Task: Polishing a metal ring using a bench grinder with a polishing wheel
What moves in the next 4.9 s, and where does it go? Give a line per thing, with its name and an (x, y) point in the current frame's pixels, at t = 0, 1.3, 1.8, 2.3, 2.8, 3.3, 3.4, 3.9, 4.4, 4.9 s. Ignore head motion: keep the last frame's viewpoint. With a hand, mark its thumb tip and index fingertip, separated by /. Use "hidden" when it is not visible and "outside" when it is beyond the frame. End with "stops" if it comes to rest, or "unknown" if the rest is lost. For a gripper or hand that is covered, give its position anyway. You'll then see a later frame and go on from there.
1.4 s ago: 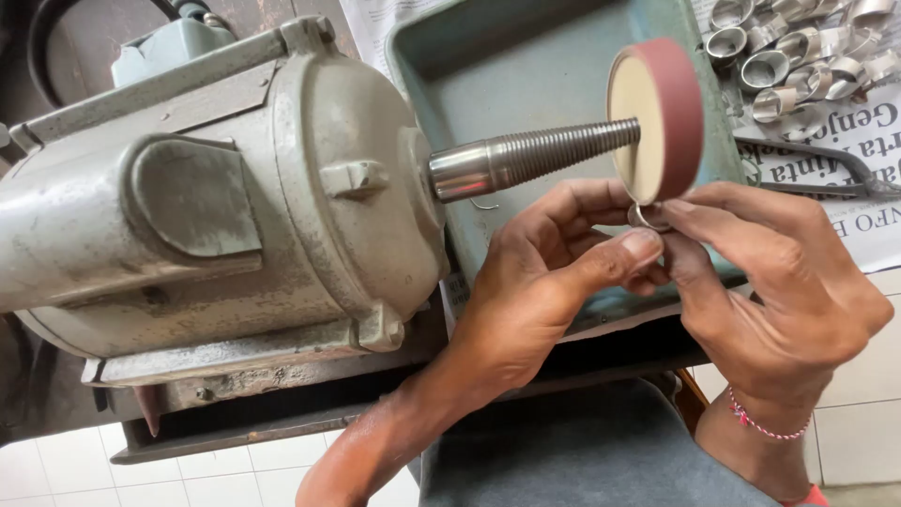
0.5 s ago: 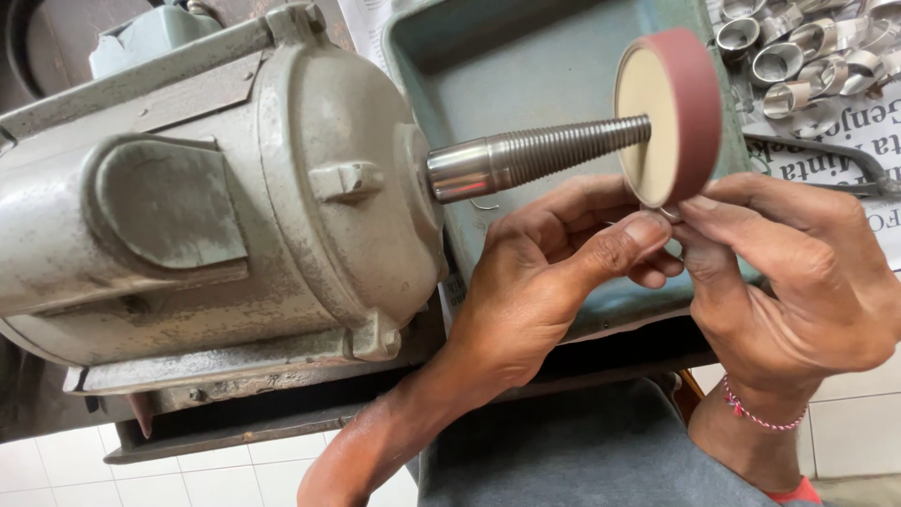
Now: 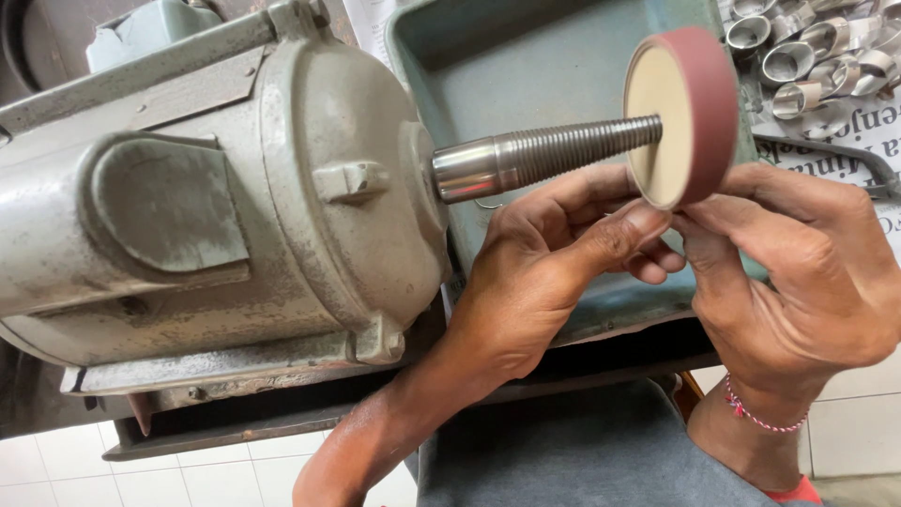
silver metal ring: hidden (674, 287) (659, 282) (666, 258) (678, 222) (674, 212) (674, 211) (681, 234) (688, 258) (695, 282)
left hand: (656, 216)/(682, 179) (657, 322)/(676, 252) (657, 323)/(639, 257) (667, 301)/(663, 236) (671, 257)/(656, 219) (668, 241)/(655, 196) (666, 237)/(653, 192) (665, 225)/(662, 183) (662, 210)/(659, 167) (683, 324)/(689, 249)
right hand: (687, 181)/(704, 198) (691, 288)/(702, 304) (664, 275)/(688, 292) (700, 270)/(704, 267) (712, 227)/(712, 222) (705, 196)/(709, 203) (705, 197)/(708, 201) (696, 189)/(709, 189) (691, 172)/(700, 179) (712, 304)/(731, 293)

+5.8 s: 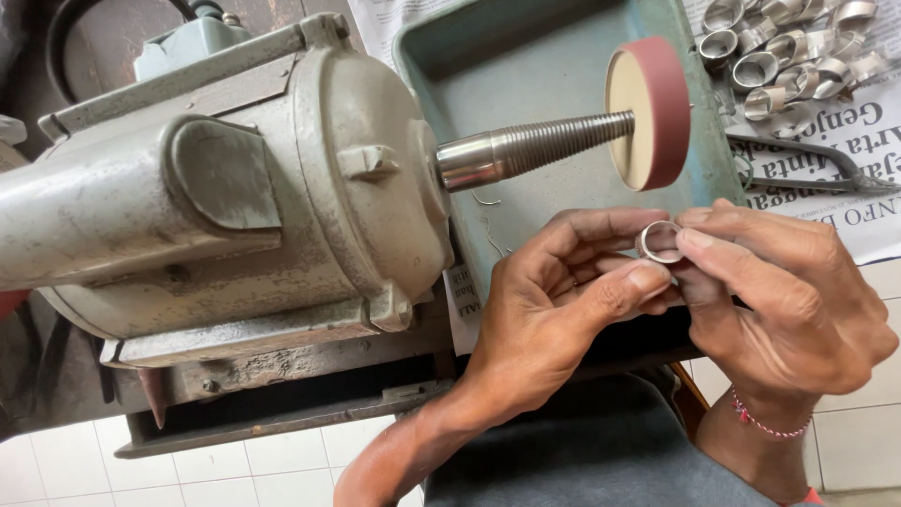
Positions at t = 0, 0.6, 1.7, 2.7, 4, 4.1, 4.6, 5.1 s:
silver metal ring: (660, 242) (659, 215) (653, 197) (642, 234) (656, 234) (656, 237) (655, 224) (663, 216)
left hand: (652, 279)/(654, 223) (639, 243)/(659, 207) (630, 200)/(659, 177) (632, 267)/(622, 217) (642, 253)/(654, 213) (645, 255)/(656, 212) (636, 248)/(635, 209) (637, 240)/(640, 211)
right hand: (693, 261)/(699, 241) (695, 243)/(700, 219) (665, 171)/(688, 184) (684, 242)/(675, 233) (676, 245)/(668, 241) (673, 241)/(680, 227) (692, 242)/(690, 222) (696, 220)/(695, 216)

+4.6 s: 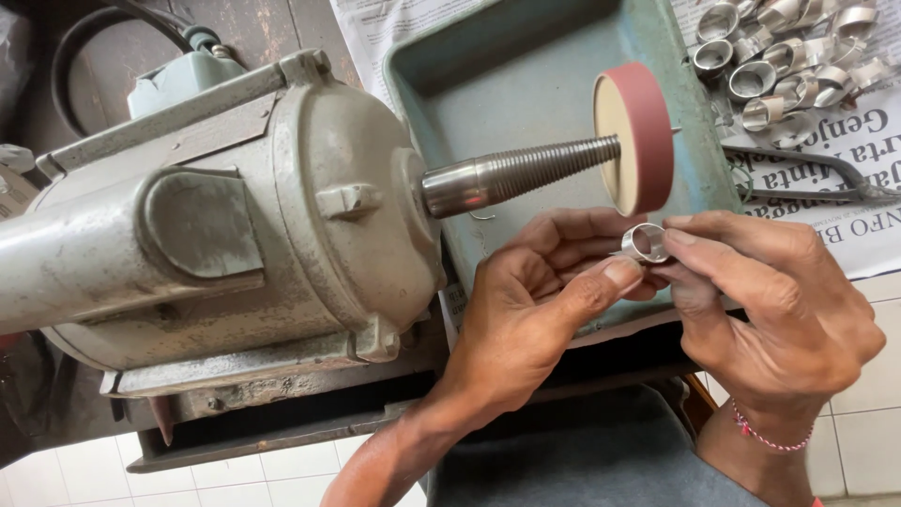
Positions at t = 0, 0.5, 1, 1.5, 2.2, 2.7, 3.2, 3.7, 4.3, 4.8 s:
silver metal ring: (646, 244) (655, 235) (655, 238) (653, 224) (654, 216) (652, 220) (651, 224) (650, 228) (660, 220) (660, 217)
left hand: (627, 270)/(627, 227) (628, 261)/(633, 228) (628, 263)/(638, 223) (625, 244)/(650, 207) (620, 230)/(643, 189) (618, 220)/(646, 193) (616, 209)/(646, 195) (625, 248)/(632, 213) (634, 241)/(645, 201) (635, 235)/(645, 197)
right hand: (684, 263)/(683, 240) (688, 239)/(688, 235) (676, 254)/(691, 226) (673, 229)/(698, 208) (657, 210)/(694, 195) (651, 199)/(694, 199) (648, 195)/(694, 188) (667, 230)/(696, 211) (675, 221)/(706, 198) (671, 213)/(699, 191)

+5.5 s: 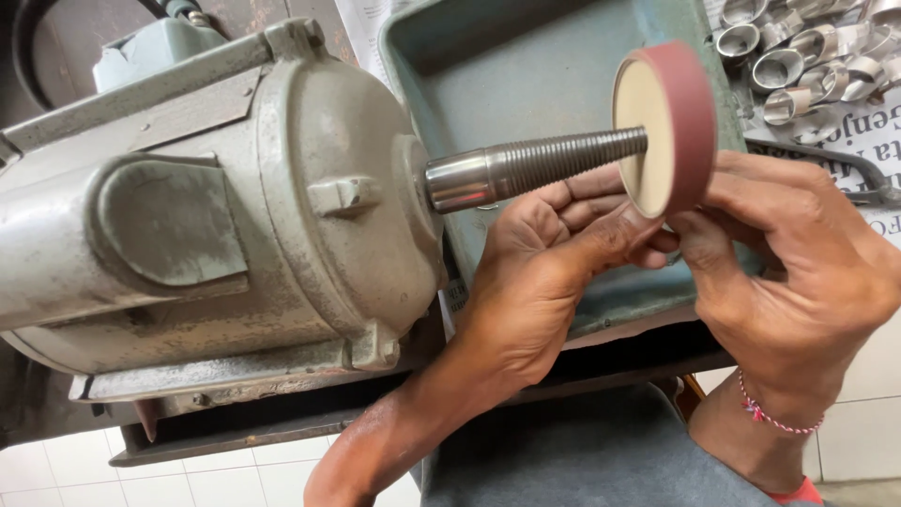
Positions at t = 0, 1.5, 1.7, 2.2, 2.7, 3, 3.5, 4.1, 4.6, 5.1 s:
silver metal ring: hidden hidden hidden hidden (675, 226) (676, 222) (675, 220) (678, 216) (677, 237) (675, 258)
left hand: (649, 209)/(659, 171) (659, 235)/(668, 201) (657, 228)/(673, 195) (656, 221)/(669, 185) (662, 259)/(652, 226) (668, 249)/(651, 216) (670, 246)/(652, 212) (669, 238)/(658, 200) (664, 230)/(660, 194) (667, 301)/(659, 238)
right hand: (680, 194)/(698, 178) (700, 210)/(705, 198) (691, 198)/(706, 192) (688, 185)/(700, 185) (720, 226)/(714, 217) (715, 204)/(713, 204) (717, 207)/(718, 199) (711, 196)/(713, 196) (700, 179)/(706, 193) (713, 288)/(716, 271)

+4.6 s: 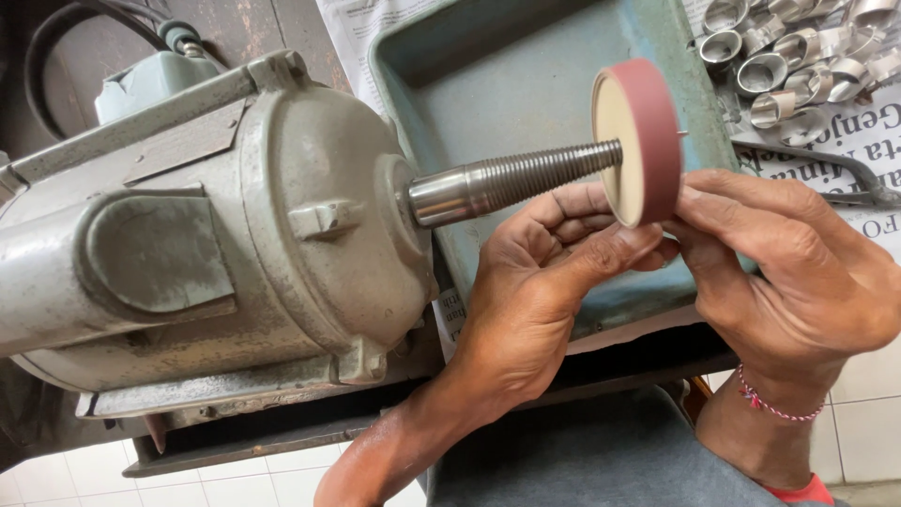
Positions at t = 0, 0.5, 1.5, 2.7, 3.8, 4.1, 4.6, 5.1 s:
silver metal ring: (660, 245) (659, 266) (653, 269) (655, 225) hidden hidden (664, 284) (653, 296)
left hand: (646, 239)/(643, 202) (650, 310)/(644, 246) (645, 311)/(631, 256) (637, 244)/(644, 206) (629, 226)/(643, 192) (628, 225)/(645, 188) (644, 328)/(665, 253) (632, 335)/(661, 258)
right hand: (683, 187)/(689, 201) (696, 295)/(698, 279) (684, 301)/(689, 276) (687, 198)/(688, 206) (663, 189)/(682, 196) (659, 184)/(671, 185) (695, 317)/(708, 302) (680, 318)/(704, 320)

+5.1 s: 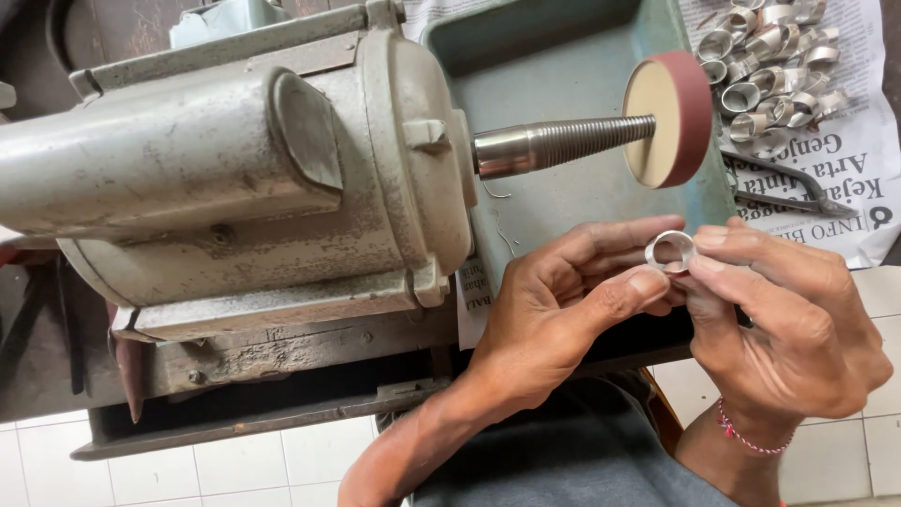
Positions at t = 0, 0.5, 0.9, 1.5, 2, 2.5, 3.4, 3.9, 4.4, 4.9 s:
silver metal ring: (670, 252) (655, 254) (667, 253) (653, 256) (663, 245) (668, 229) (668, 197) (665, 196) (665, 207) (666, 218)
left hand: (656, 281)/(674, 225) (655, 279)/(647, 232) (666, 279)/(658, 228) (652, 258)/(673, 223) (658, 261)/(651, 238) (657, 242)/(668, 213) (651, 208)/(661, 192) (646, 202)/(658, 185) (634, 194)/(646, 169) (654, 241)/(660, 207)
right hand: (694, 268)/(713, 271) (676, 260)/(681, 256) (672, 271)/(680, 255) (674, 261)/(680, 254) (685, 255)/(692, 235) (687, 249)/(693, 220) (676, 193)/(701, 191) (666, 183)/(696, 188) (660, 174)/(682, 177) (682, 224)/(696, 219)

